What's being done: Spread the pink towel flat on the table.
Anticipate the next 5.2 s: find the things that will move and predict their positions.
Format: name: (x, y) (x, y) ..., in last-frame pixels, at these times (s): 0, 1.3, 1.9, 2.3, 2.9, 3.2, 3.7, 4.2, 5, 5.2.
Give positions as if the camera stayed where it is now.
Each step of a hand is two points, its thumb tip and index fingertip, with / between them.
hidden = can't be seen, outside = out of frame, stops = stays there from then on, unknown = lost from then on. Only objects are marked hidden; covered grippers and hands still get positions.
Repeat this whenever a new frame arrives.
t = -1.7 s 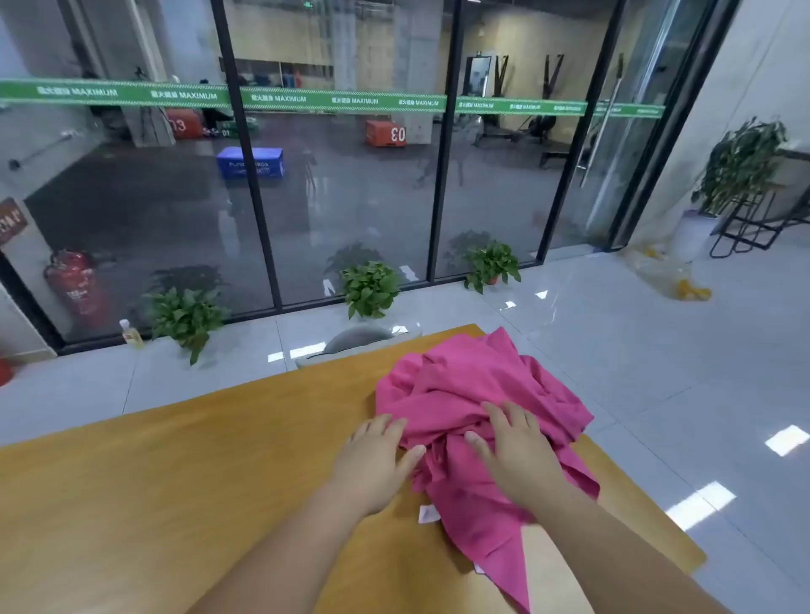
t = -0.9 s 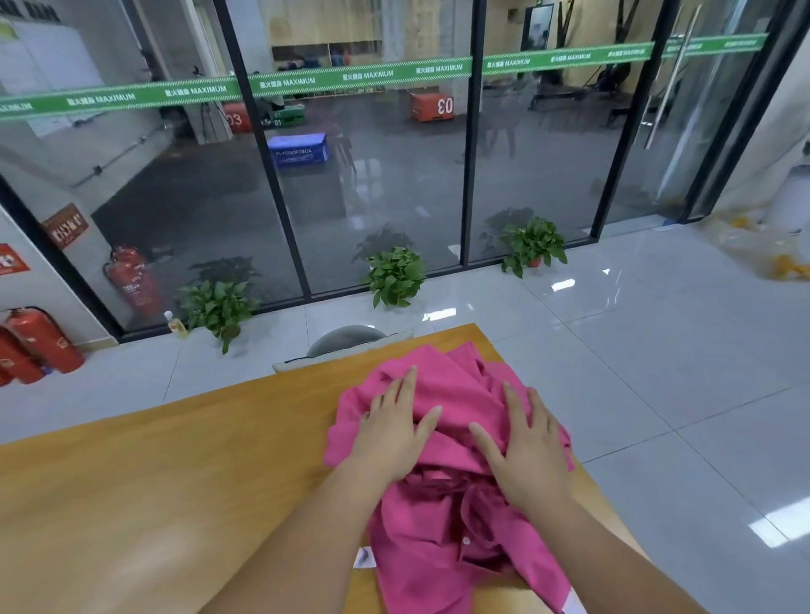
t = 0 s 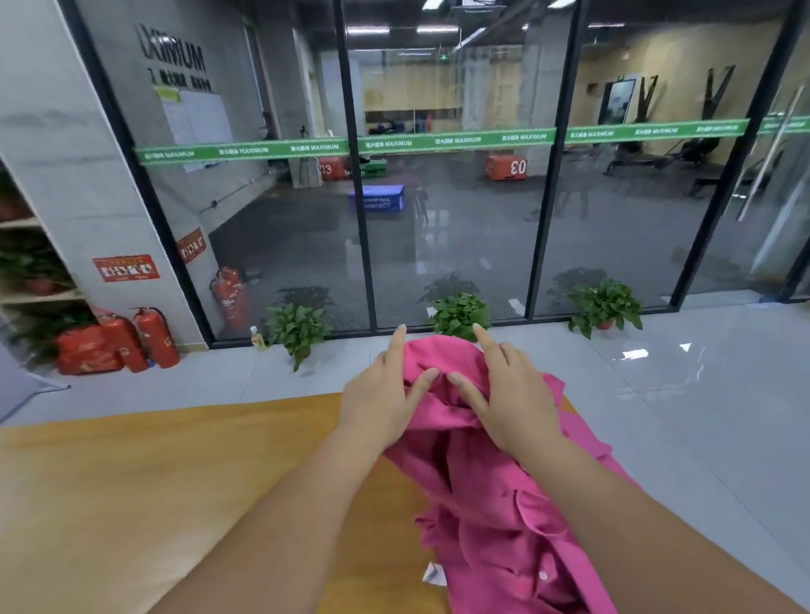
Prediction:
pink towel: (453, 418) (6, 468) (183, 551) (185, 559) outside outside (98, 530) (95, 576) (99, 571) (93, 577)
left hand: (435, 366)/(399, 321) outside (178, 570)/(176, 510) (186, 598)/(186, 543) outside outside (28, 503)/(43, 468) outside/(47, 592) (138, 566)/(162, 523) (147, 559)/(170, 521)
right hand: (456, 371)/(483, 327) outside/(41, 311) (265, 559)/(268, 511) (255, 607)/(260, 561) outside outside (163, 470)/(181, 443) outside/(220, 595) (217, 592)/(247, 557) (218, 613)/(244, 560)

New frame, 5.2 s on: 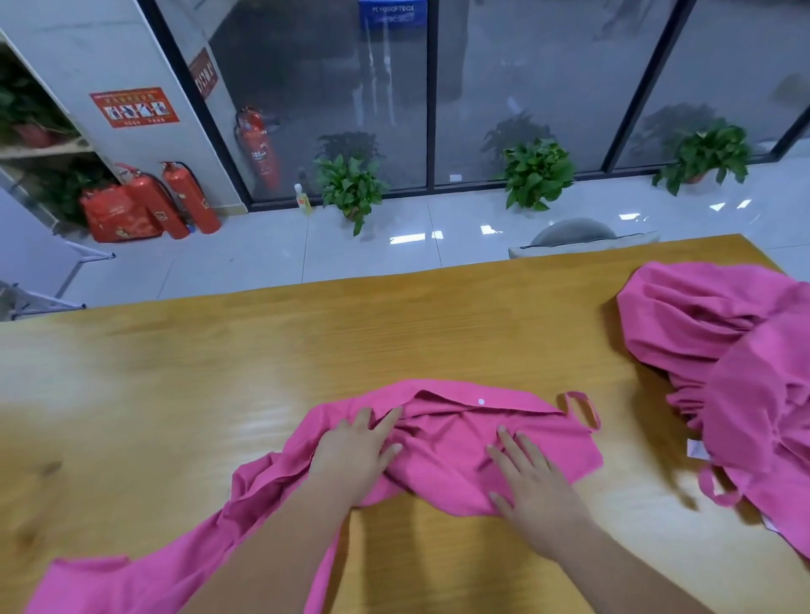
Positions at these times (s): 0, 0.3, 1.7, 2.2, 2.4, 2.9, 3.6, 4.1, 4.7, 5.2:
pink towel: (316, 449) (363, 491) (417, 415) (419, 362) (416, 355) (391, 377) (356, 460) (332, 480) (364, 504) (378, 511)
left hand: (400, 442)/(399, 404) (395, 419)/(388, 388) (379, 385)/(355, 344) (376, 333)/(355, 284) (379, 321)/(357, 271) (380, 360)/(365, 332) (351, 534)/(337, 483) (388, 589)/(394, 529) outside/(468, 569) outside
right hand: (490, 488)/(491, 439) (512, 438)/(509, 405) (488, 374)/(506, 348) (492, 311)/(509, 274) (486, 293)/(504, 263) (436, 378)/(456, 340) (493, 514)/(515, 460) (566, 577)/(599, 532) (621, 598)/(636, 601) outside

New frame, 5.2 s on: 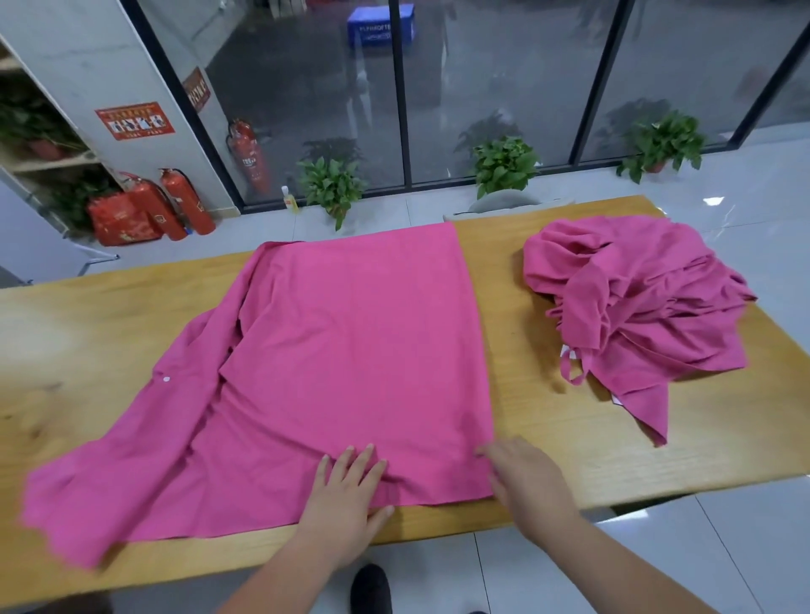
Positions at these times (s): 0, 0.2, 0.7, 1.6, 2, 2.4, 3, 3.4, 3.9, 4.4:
pink towel: (297, 386) (298, 388) (295, 389) (313, 392) (334, 402) (367, 405) (364, 409) (323, 409) (271, 414) (243, 387)
left hand: (387, 520)/(376, 485) (384, 527)/(371, 491) (378, 529)/(370, 494) (391, 536)/(381, 494) (406, 517)/(381, 471) (406, 532)/(378, 483) (293, 557)/(280, 524) (182, 552)/(182, 514) (112, 560)/(122, 524) (52, 470)/(44, 446)
right hand: (489, 479)/(479, 458) (476, 481)/(469, 468) (490, 457)/(498, 457) (546, 501)/(531, 455) (537, 492)/(533, 461) (545, 486)/(546, 460) (383, 518)/(389, 471) (295, 505)/(324, 458) (183, 521)/(214, 468) (155, 431)/(190, 394)

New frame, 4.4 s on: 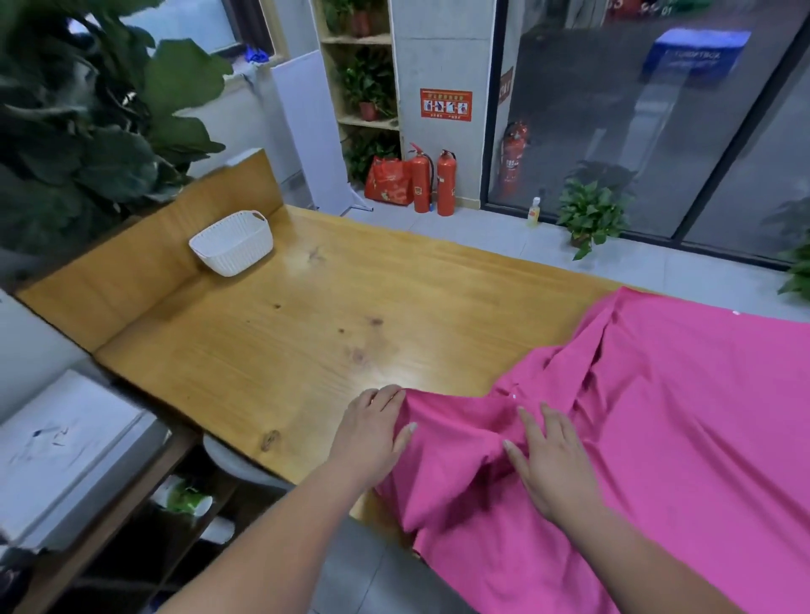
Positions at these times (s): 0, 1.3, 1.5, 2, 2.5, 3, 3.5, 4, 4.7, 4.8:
pink towel: (620, 449) (513, 345) (495, 338) (480, 334) (471, 342) (483, 346) (515, 347) (536, 363) (510, 367) (506, 368)
left hand: (413, 421)/(400, 390) (384, 357)/(379, 326) (365, 333)/(365, 299) (353, 336)/(352, 313) (334, 342)/(343, 330) (356, 349)/(366, 326) (360, 350)/(370, 327) (394, 375)/(412, 348) (342, 331)/(344, 319) (347, 346)/(352, 332)
right hand: (506, 438)/(525, 409) (416, 373)/(436, 366) (420, 343)/(449, 334) (390, 359)/(416, 340) (355, 396)/(373, 388) (431, 346)/(449, 348) (477, 372)/(477, 370) (446, 401)/(462, 392) (450, 394)/(449, 382) (438, 402)/(440, 386)

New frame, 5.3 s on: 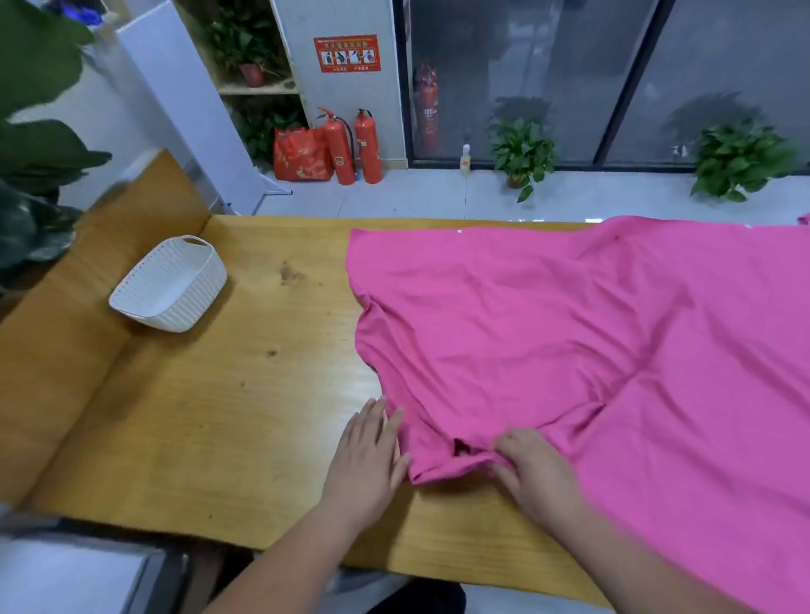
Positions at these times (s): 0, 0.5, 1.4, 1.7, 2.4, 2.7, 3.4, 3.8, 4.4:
pink towel: (614, 373) (664, 390) (692, 396) (670, 396) (562, 407) (551, 408) (522, 358) (502, 326) (489, 316)
left hand: (406, 455)/(398, 412) (435, 495)/(432, 450) (514, 428)/(503, 385) (428, 433)/(422, 406) (253, 527)/(253, 498) (296, 548)/(299, 501) (320, 404)/(317, 389) (346, 321)/(335, 308) (345, 291)/(333, 271)
right hand: (489, 468)/(500, 465) (550, 468)/(552, 427) (568, 496)/(573, 446) (541, 490)/(547, 442) (460, 574)/(450, 523) (458, 561)/(466, 539) (418, 418)/(422, 392) (441, 344)/(455, 329) (447, 324)/(469, 302)

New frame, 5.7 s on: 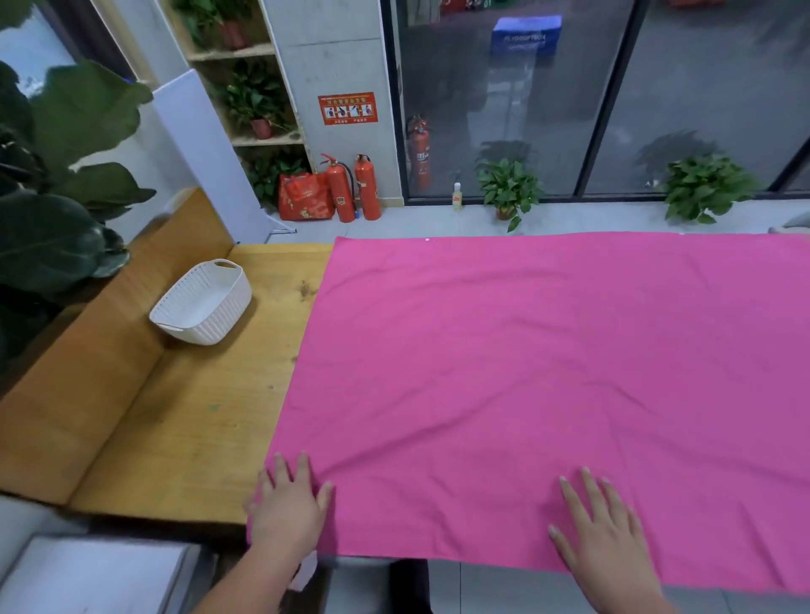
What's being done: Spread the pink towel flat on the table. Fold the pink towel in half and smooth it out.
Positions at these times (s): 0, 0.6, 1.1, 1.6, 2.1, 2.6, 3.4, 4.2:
pink towel: (563, 392) (607, 397) (611, 362) (662, 363) (715, 393) (759, 405) (716, 399) (547, 361)
left hand: (330, 477)/(303, 449) (545, 524)/(541, 465) (686, 502)/(680, 451) (785, 490)/(744, 456) outside outside (627, 569)/(575, 524) (407, 519)/(366, 497)
right hand: (553, 517)/(567, 500) (693, 569)/(698, 527) outside outside outside outside outside/(768, 506) (514, 469)/(503, 426)

